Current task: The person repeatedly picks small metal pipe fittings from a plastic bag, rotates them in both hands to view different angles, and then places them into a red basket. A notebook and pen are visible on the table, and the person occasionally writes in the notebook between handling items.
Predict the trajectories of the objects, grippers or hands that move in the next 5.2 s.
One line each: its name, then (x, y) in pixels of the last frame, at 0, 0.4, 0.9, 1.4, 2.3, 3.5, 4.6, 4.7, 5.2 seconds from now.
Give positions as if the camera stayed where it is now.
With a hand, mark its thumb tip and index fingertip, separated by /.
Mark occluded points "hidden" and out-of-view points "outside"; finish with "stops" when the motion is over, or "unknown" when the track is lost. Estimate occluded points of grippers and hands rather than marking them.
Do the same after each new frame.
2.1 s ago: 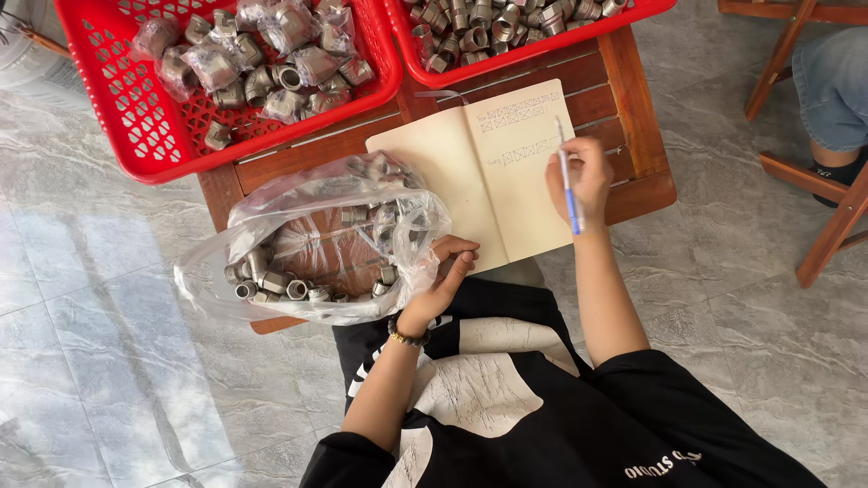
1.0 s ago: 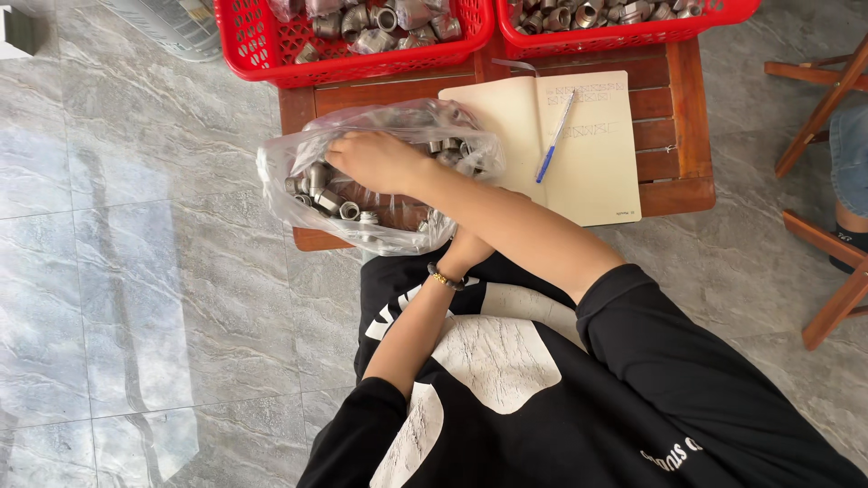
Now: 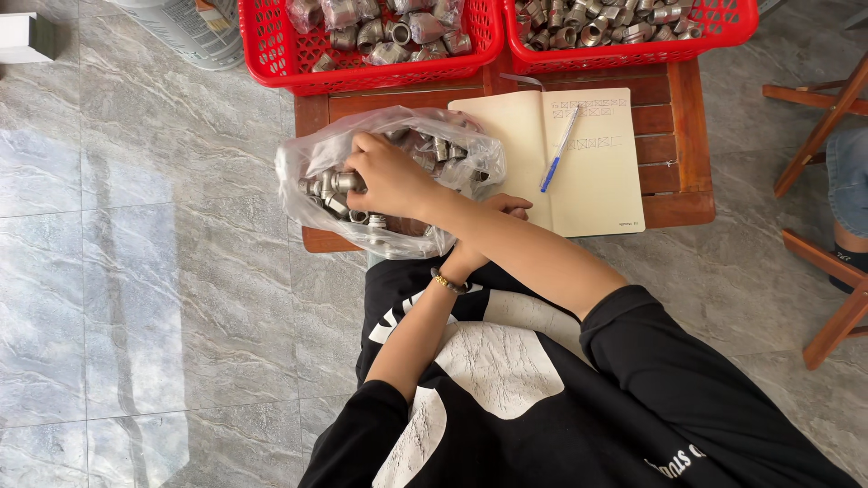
bare metal elbow fitting: (347, 180) (532, 151) (531, 198) (530, 202) (534, 195) (531, 189) (528, 199) (529, 200) (525, 210)
left hand: (526, 212)/(538, 207) (512, 205)/(520, 188) (526, 209)/(521, 177) (525, 211)/(530, 191) (527, 207)/(524, 179) (520, 201)/(520, 184) (529, 212)/(519, 190) (529, 213)/(520, 191) (542, 222)/(531, 199)
right hand: (346, 195)/(347, 172) (535, 171)/(529, 143) (528, 210)/(530, 184) (522, 211)/(530, 187) (529, 202)/(544, 176) (536, 199)/(542, 172) (526, 209)/(530, 179) (527, 208)/(530, 181) (524, 222)/(527, 187)

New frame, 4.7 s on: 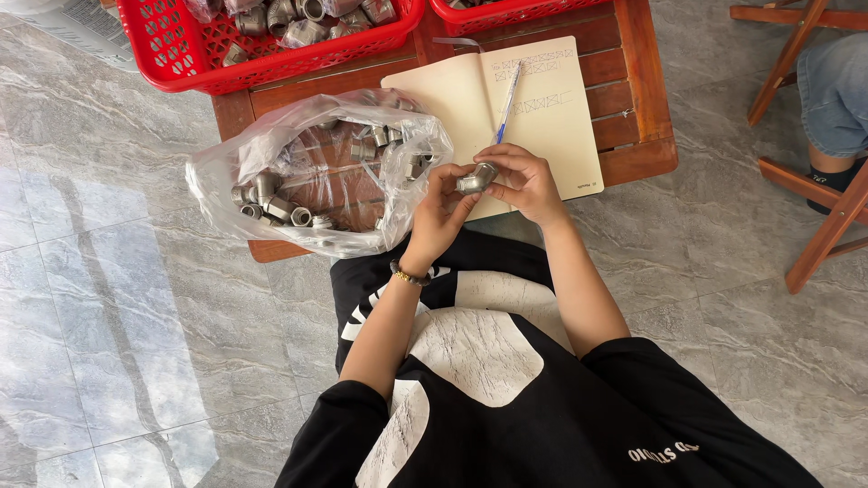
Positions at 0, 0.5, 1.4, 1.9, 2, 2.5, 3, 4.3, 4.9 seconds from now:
left hand: (479, 192)/(465, 170) (494, 199)/(480, 175) (476, 192)/(471, 167) (480, 192)/(486, 197) (477, 190)/(484, 203) (479, 191)/(472, 155) (471, 188)/(457, 146) (472, 192)/(468, 173) (467, 188)/(468, 169)
right hand: (475, 187)/(474, 157) (474, 202)/(473, 164) (477, 191)/(482, 178) (491, 186)/(507, 184) (492, 191)/(514, 191) (499, 164)/(489, 166) (477, 184)/(481, 154) (490, 163)/(493, 187) (483, 175)/(486, 201)

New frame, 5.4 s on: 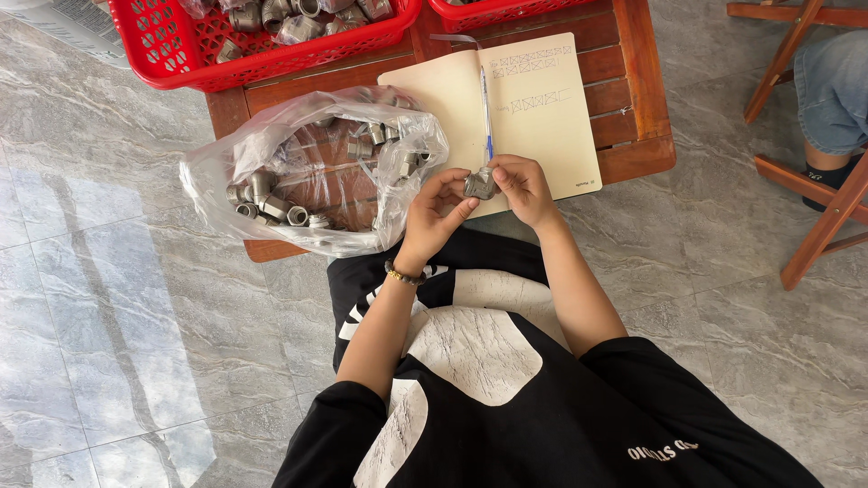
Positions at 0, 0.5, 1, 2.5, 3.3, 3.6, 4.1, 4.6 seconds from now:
blue and white pen: (487, 115) (487, 115) (487, 115) (518, 113) (703, 60) (632, 80) (633, 76) (619, 59)
bare metal elbow fitting: (480, 183) (480, 176) (461, 21) hidden hidden hidden hidden hidden
left hand: (478, 199)/(467, 168) (476, 197)/(462, 170) (471, 201)/(478, 187) (480, 196)/(486, 190) (478, 198)/(483, 192) (479, 196)/(486, 193) stops
right hand: (487, 162)/(494, 196) (472, 181)/(479, 174) (464, 16)/(457, 16) (515, 117)/(491, 106) (723, 53)/(701, 12) (592, 74)/(602, 62) (594, 85)/(600, 85) (586, 78)/(589, 77)

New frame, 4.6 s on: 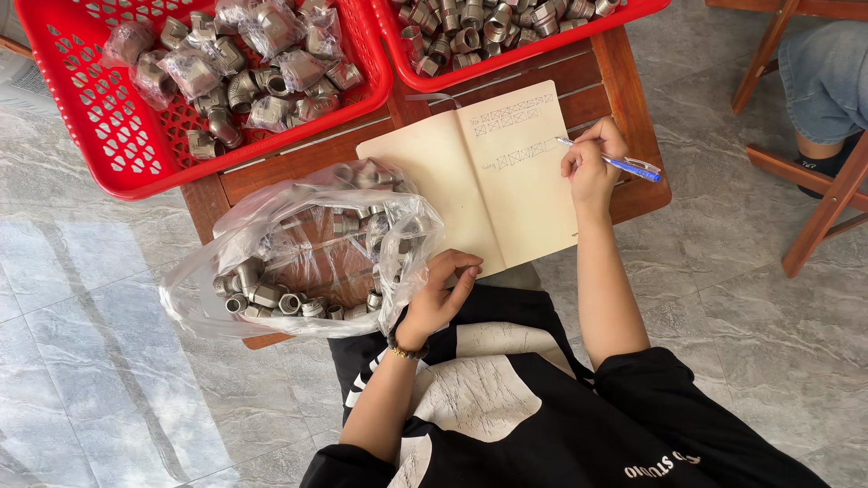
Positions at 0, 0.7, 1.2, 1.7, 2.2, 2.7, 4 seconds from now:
blue and white pen: (609, 159) (543, 175) (490, 202) stops
plastic-wrapped metal fitting: hidden hidden hidden hidden hidden (341, 244) (476, 244)
left hand: (476, 265)/(484, 260) (472, 265)/(481, 259) (473, 265)/(478, 257) (475, 267)/(479, 263) (479, 263)/(474, 266) (475, 268)/(473, 265) (464, 257)/(457, 245)
right hand: (572, 139)/(575, 138) (536, 153)/(527, 141) (460, 209)/(438, 208) (414, 251)/(390, 249) (385, 252)/(374, 247) (335, 254)/(328, 234) (485, 253)/(476, 223)

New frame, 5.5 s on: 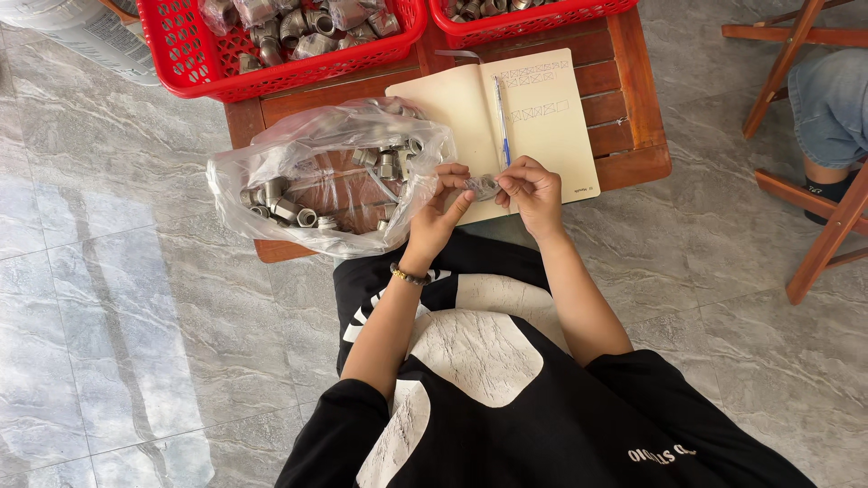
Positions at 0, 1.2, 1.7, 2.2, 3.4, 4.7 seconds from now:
left hand: (475, 187)/(470, 181) (480, 195)/(468, 166) (486, 203)/(477, 174) (479, 194)/(472, 168) (486, 195)/(472, 174) (478, 192)/(457, 154)
right hand: (495, 171)/(492, 172) (481, 188)/(483, 157) (479, 197)/(483, 165) (492, 191)/(503, 171) (494, 190)/(497, 173) (488, 197)/(496, 182)

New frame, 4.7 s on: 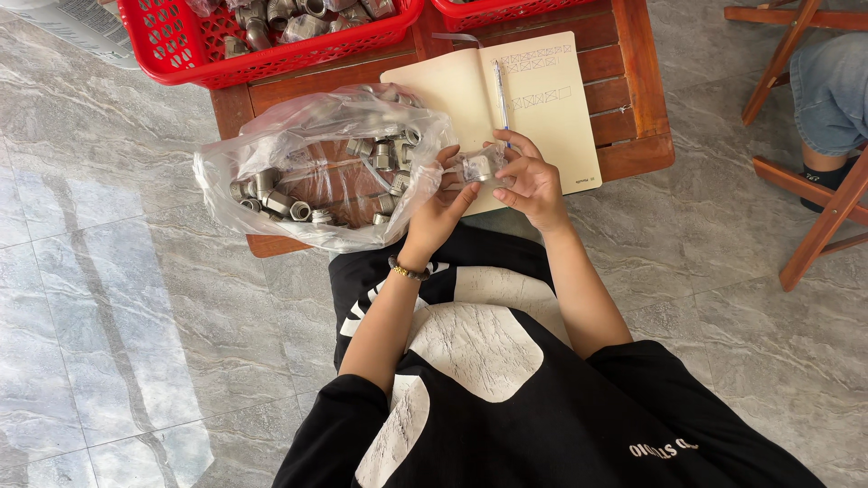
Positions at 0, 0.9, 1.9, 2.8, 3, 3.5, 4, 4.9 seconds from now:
plastic-wrapped metal fitting: (480, 165) (481, 173) (483, 174) (479, 177) (481, 176) (474, 182) (473, 180) (468, 172)
left hand: (478, 184)/(457, 144) (471, 177)/(451, 138) (468, 173)/(464, 161) (451, 167)/(458, 166) (460, 172)/(459, 161) (476, 182)/(464, 173) (452, 172)/(450, 183) (463, 188)/(450, 193)
right hand: (489, 190)/(497, 175) (500, 164)/(500, 159) (495, 168)/(501, 151) (480, 190)/(484, 151) (479, 188)/(483, 159) (478, 193)/(486, 164) (491, 178)/(496, 177) (495, 163)/(499, 199)

